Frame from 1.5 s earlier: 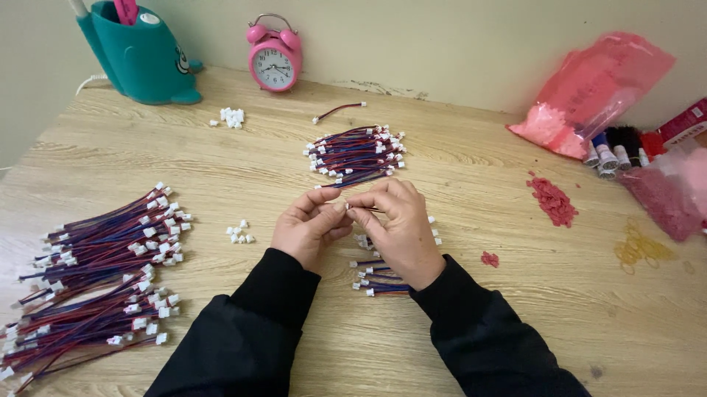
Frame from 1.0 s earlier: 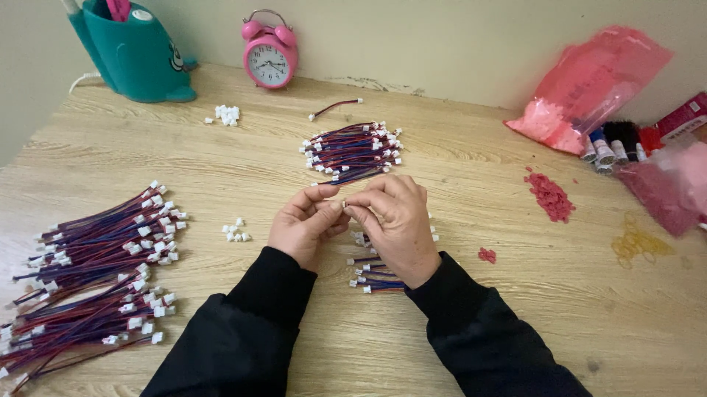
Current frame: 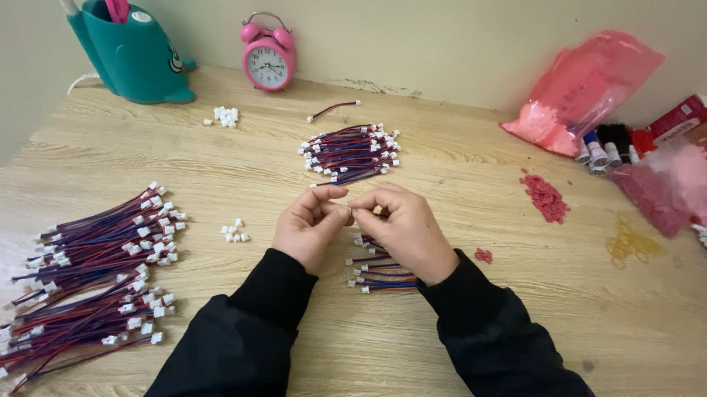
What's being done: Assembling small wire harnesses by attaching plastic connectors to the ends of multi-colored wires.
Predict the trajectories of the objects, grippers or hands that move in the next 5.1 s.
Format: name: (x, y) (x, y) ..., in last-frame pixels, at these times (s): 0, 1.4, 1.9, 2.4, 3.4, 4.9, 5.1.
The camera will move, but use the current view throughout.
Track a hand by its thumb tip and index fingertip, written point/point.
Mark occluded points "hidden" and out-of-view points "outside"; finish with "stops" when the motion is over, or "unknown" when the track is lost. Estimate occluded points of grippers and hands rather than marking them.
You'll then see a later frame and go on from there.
red and blue wire with white connectors: (365, 214) (386, 220) (386, 220) (386, 220) hidden hidden hidden
red and blue wire with white connectors: (351, 180) (352, 180) (349, 181) (371, 196) (348, 199) (362, 188) (361, 189)
small bunch of red and blue wires: (382, 270) (382, 270) (382, 270) (382, 270) (387, 274) (396, 282) (396, 282)
left hand: (347, 209)/(343, 191) (332, 204)/(318, 183) (331, 195)/(323, 178) (346, 207)/(341, 191) (302, 189)/(302, 188) (326, 203)/(328, 198) (326, 204)/(328, 197)
right hand: (355, 211)/(350, 207) (371, 163)/(372, 159) (387, 166)/(387, 166) (399, 194)/(396, 196) (375, 267)/(383, 250) (508, 257)/(501, 232) (515, 261)/(505, 254)

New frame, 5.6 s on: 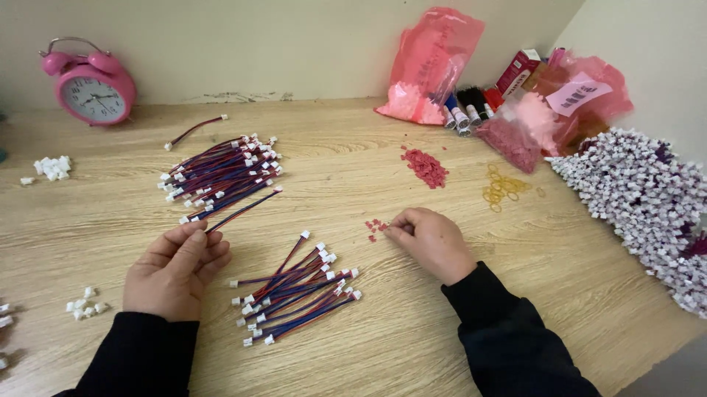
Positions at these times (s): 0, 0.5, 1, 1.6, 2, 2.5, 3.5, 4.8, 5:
red and blue wire with white connectors: (240, 212) (248, 211) (248, 216) (249, 217) (249, 223) (257, 218) (250, 227) (259, 226) (260, 228)
left hand: (200, 236)/(201, 228) (210, 232)/(210, 222) (210, 236)/(209, 225) (209, 238)/(209, 231) (212, 235)/(212, 225) (222, 230)/(220, 220) (220, 236)/(220, 224) (231, 234)/(223, 218) (234, 235)/(224, 220)
right hand: (387, 233)/(393, 233) (391, 228)/(395, 227) (401, 221)/(389, 218) (386, 219)/(386, 214) (384, 205)/(387, 207) (350, 207)/(348, 197) (261, 224)/(265, 218) (258, 235)/(260, 227) (256, 237)/(257, 227)

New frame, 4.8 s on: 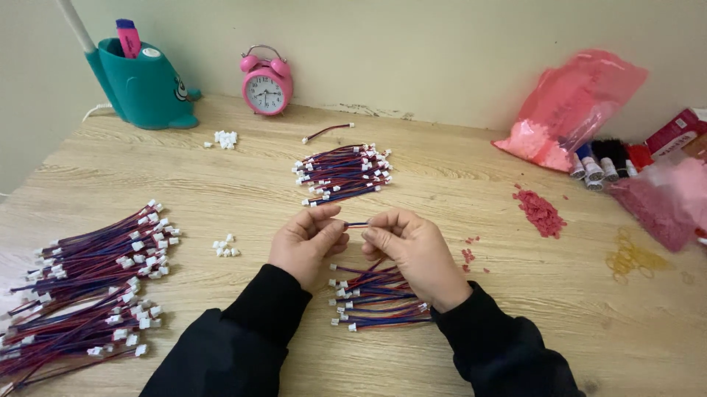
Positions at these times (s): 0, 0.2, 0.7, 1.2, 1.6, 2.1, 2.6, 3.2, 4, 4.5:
red and blue wire with white connectors: (365, 224) (365, 226) (379, 226) (373, 234) (376, 238) (376, 243) (385, 249) hidden hidden hidden
red and blue wire with white connectors: hidden hidden hidden hidden hidden hidden hidden (345, 205) (382, 239) (381, 229)
left hand: (340, 224)/(337, 209) (343, 226)/(338, 210) (348, 229)/(343, 213) (355, 235)/(351, 217) (353, 235)/(349, 217) (355, 238)/(350, 213) (356, 240)/(357, 230) (351, 236)/(357, 226) (349, 236)/(350, 227) (338, 227)/(343, 218)
right hand: (368, 230)/(370, 225) (365, 232)/(367, 224) (366, 235)/(361, 223) (361, 238)/(361, 222) (358, 238)/(357, 232) (366, 242)/(362, 236) (377, 204)/(370, 197) (360, 197)/(363, 193) (428, 213)/(429, 210) (487, 272)/(486, 268)

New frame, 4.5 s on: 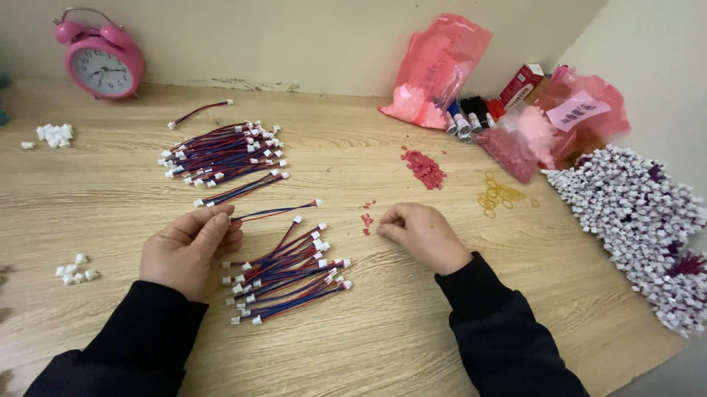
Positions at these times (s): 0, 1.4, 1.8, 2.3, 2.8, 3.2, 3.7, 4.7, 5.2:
red and blue wire with white connectors: (274, 211) (247, 215) (247, 215) (248, 218) (252, 221) (266, 236) (266, 236) hidden hidden
red and blue wire with white connectors: (249, 192) (249, 192) (249, 192) (249, 192) (249, 192) (249, 192) (240, 196) (256, 210) (254, 209)
left hand: (224, 218)/(229, 207) (228, 215)/(222, 204) (229, 215)/(222, 203) (226, 217)/(217, 199) (234, 220)/(222, 202) (243, 234)/(225, 207) (206, 233)/(190, 206) (210, 214)/(214, 212) (211, 217)/(216, 211)
right hand: (383, 232)/(383, 228) (230, 212)/(225, 207) (219, 219)/(210, 210) (214, 225)/(218, 218) (233, 222)/(227, 217) (253, 199)/(251, 193) (252, 191)/(260, 185) (382, 232)/(371, 228) (369, 223)/(364, 216)

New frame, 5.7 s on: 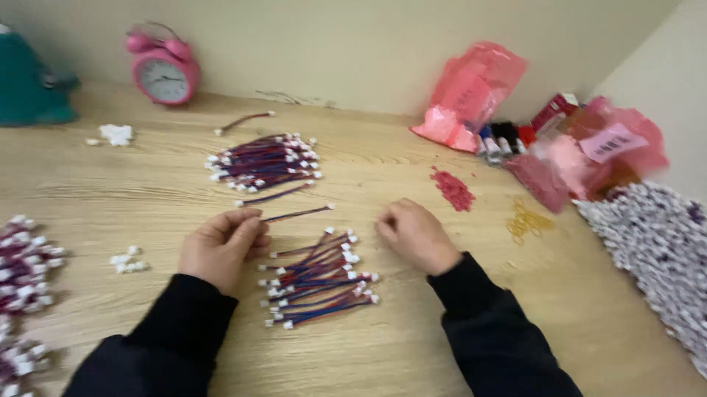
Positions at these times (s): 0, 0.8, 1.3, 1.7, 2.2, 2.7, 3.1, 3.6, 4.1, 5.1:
red and blue wire with white connectors: (294, 214) (279, 216) (282, 219) (282, 221) (286, 219) (295, 241) hidden hidden hidden hidden
red and blue wire with white connectors: (274, 195) (274, 195) (274, 195) (274, 195) (274, 195) (265, 199) (289, 214) (301, 219) (302, 219) (300, 212)
left hand: (257, 222)/(258, 213) (258, 219)/(253, 203) (259, 221)/(252, 206) (260, 222)/(252, 205) (268, 224)/(258, 204) (254, 225)/(227, 200) (265, 221)/(263, 212) stops
right hand: (376, 224)/(381, 224) (263, 220)/(256, 215) (260, 222)/(259, 209) (261, 224)/(255, 220) (268, 227)/(261, 222) (271, 199)/(282, 195) (291, 210)/(307, 205) (396, 242)/(395, 236) (385, 225)/(387, 225) (390, 209)/(389, 203)

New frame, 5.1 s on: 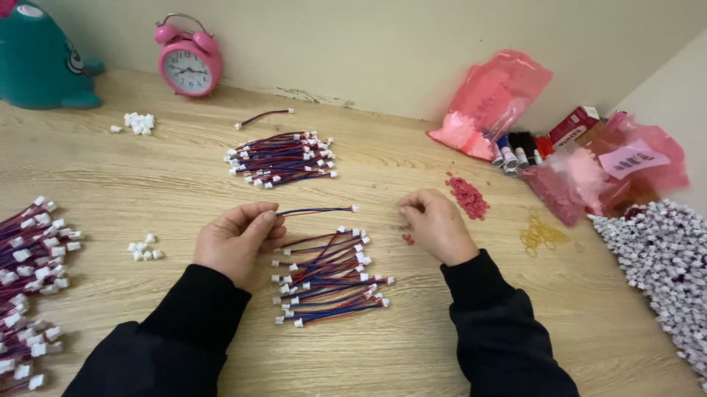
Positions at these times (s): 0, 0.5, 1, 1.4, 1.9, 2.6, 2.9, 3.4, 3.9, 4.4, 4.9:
red and blue wire with white connectors: (315, 210) (293, 210) (296, 217) (292, 215) (295, 220) (294, 217) (295, 214) (291, 217) (295, 217) (304, 222) hidden
left hand: (272, 215)/(273, 207) (269, 215)/(272, 206) (266, 212)/(268, 206) (264, 213)/(258, 201) (265, 213)/(257, 202) (259, 213)/(253, 199) (259, 212)/(252, 198) (268, 213)/(260, 199) (267, 215)/(260, 197) (279, 222)/(272, 202) (273, 217)/(267, 202)
right hand: (404, 212)/(403, 207) (289, 217)/(288, 199) (275, 217)/(274, 210) (270, 213)/(264, 207) (268, 217)/(268, 214) (261, 215)/(265, 214) (265, 211)/(267, 210) (267, 214)/(262, 214) (280, 217)/(275, 211) (285, 222)/(282, 216) (297, 179)/(301, 171)

